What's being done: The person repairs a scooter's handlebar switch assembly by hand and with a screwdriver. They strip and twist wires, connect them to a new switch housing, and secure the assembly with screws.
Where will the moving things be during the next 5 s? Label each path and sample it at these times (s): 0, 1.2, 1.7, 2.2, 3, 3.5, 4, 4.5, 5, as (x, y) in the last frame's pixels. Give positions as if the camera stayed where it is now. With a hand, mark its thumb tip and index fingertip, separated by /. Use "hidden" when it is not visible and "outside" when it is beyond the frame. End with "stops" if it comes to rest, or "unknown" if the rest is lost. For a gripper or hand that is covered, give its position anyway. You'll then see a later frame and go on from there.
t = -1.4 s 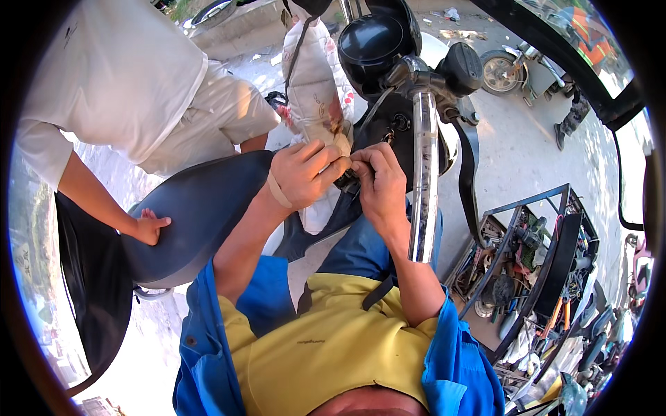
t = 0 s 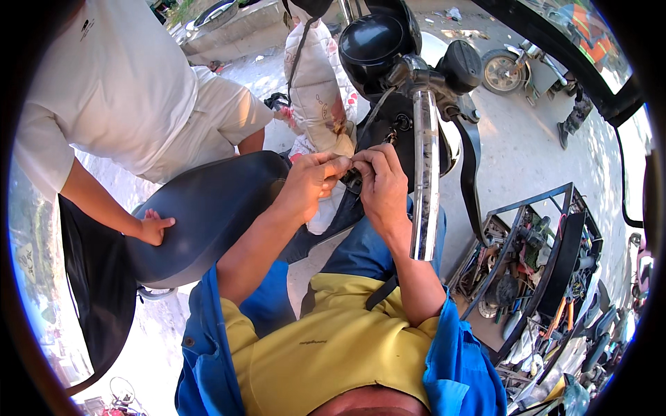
left hand: (349, 162)/(346, 165) (339, 164)/(338, 154) (350, 163)/(346, 164) (350, 152)/(349, 162) (367, 176)/(370, 173) (361, 171)/(364, 172) (364, 170)/(362, 171) (367, 174)/(361, 171) (367, 169)/(367, 168)
right hand: (360, 161)/(360, 158) (359, 163)/(360, 159) (358, 167)/(362, 155) (362, 162)/(362, 160) (375, 166)/(375, 163) (372, 157)/(368, 148) (373, 168)/(368, 165) (375, 163)/(369, 166) (377, 161)/(370, 162)

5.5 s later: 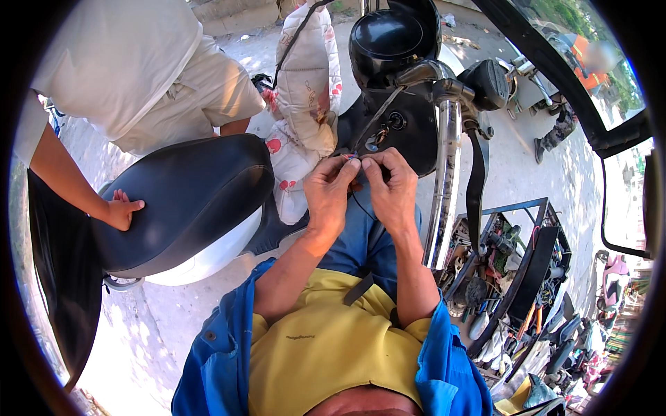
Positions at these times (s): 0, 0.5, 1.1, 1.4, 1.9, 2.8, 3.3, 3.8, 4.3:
right hand: (368, 161)/(367, 160) (369, 160)/(367, 169) (367, 162)/(366, 173) (370, 161)/(365, 172) (371, 163)/(365, 174) (372, 173)/(371, 164) (374, 170)/(370, 175) (371, 176)/(374, 168) (373, 177)/(375, 175)

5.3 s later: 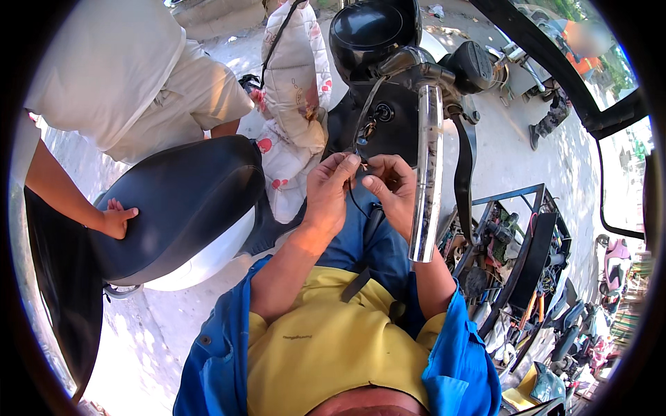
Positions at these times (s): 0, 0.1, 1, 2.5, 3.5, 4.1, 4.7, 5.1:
right hand: (364, 178)/(368, 167) (369, 176)/(377, 158) (371, 174)/(375, 157) (371, 162)/(364, 170) (376, 156)/(369, 175) (372, 172)/(369, 162) (373, 164)/(376, 166) (369, 169)/(367, 161)

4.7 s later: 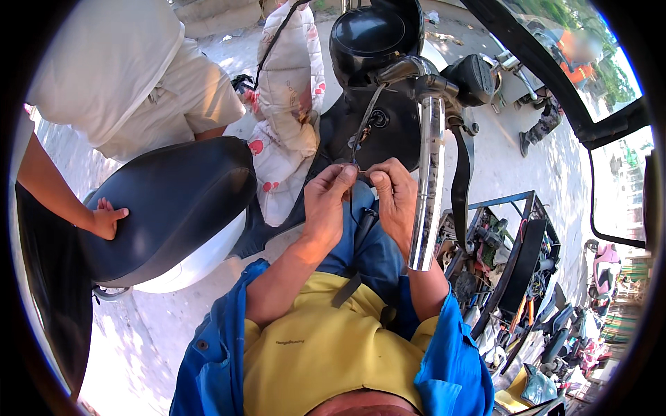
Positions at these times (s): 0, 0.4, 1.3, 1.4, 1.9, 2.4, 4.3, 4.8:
left hand: (350, 168)/(355, 170) (346, 169)/(354, 170) (344, 171)/(342, 163) (344, 170)/(343, 163) (352, 170)/(352, 165) (351, 180)/(349, 172) (308, 185)/(308, 174) (366, 219)/(369, 204)
right hand: (369, 170)/(371, 173) (364, 175)/(362, 167) (361, 165)/(350, 172) (353, 167)/(343, 171) (368, 165)/(358, 169) (368, 171)/(362, 177) (353, 238)/(378, 218) (361, 229)/(377, 216)

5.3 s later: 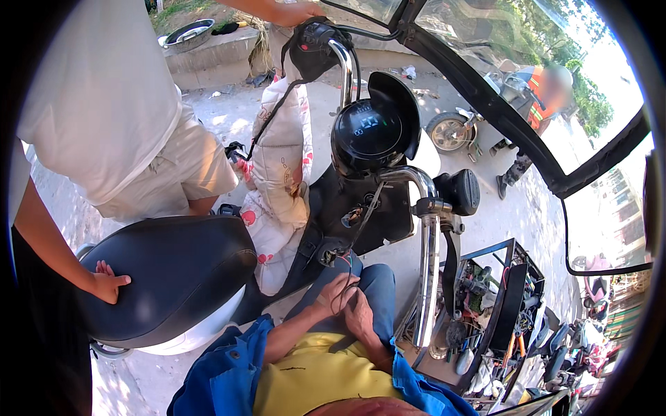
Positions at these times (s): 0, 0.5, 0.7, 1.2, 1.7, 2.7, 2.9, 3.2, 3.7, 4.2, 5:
black throttle grip with thin cord: (349, 292) (350, 291) (348, 291) (347, 290) (347, 289) (346, 288) (346, 290) (351, 296) (361, 298) (353, 299) (353, 295)
left hand: (354, 290)/(358, 279) (353, 290)/(353, 280) (353, 289)/(352, 279) (352, 288)/(352, 279) (353, 288)/(352, 279) (353, 288)/(352, 279) (353, 288)/(353, 280) (358, 293)/(354, 288) (370, 295)/(364, 291) (360, 289)/(355, 285) (361, 292)/(354, 287)
right hand: (343, 304)/(358, 287) (343, 305)/(352, 289) (342, 304)/(349, 289) (341, 303)/(345, 291) (342, 305)/(345, 290) (340, 302)/(345, 290) (342, 303)/(343, 293) (345, 307)/(344, 308) (357, 307)/(356, 308) (397, 288)/(407, 270) (408, 306)/(465, 275)

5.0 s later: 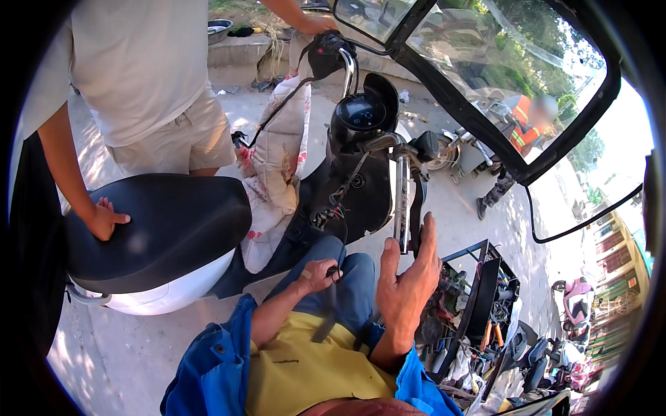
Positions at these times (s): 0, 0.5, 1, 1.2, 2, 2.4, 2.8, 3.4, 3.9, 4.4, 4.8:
gray sheathed cable with colored wire ends: (353, 175) (353, 175) (363, 177) (363, 179) (367, 189) stops
left hand: (341, 273)/(335, 270) (343, 274)/(338, 270) (343, 275)/(337, 270) (343, 274)/(337, 270) (342, 276)/(338, 265) (342, 276)/(337, 267) (342, 278)/(338, 269) (339, 275)/(338, 265) (337, 274)/(337, 257) stops
right hand: (386, 244)/(433, 219) (350, 283)/(369, 268) (333, 222)/(335, 206) (331, 222)/(326, 209) (343, 243)/(317, 218) (350, 236)/(320, 217) (352, 238)/(319, 219) (334, 243)/(309, 225) (325, 246)/(307, 224) (315, 247)/(310, 237) (314, 243)/(309, 228)

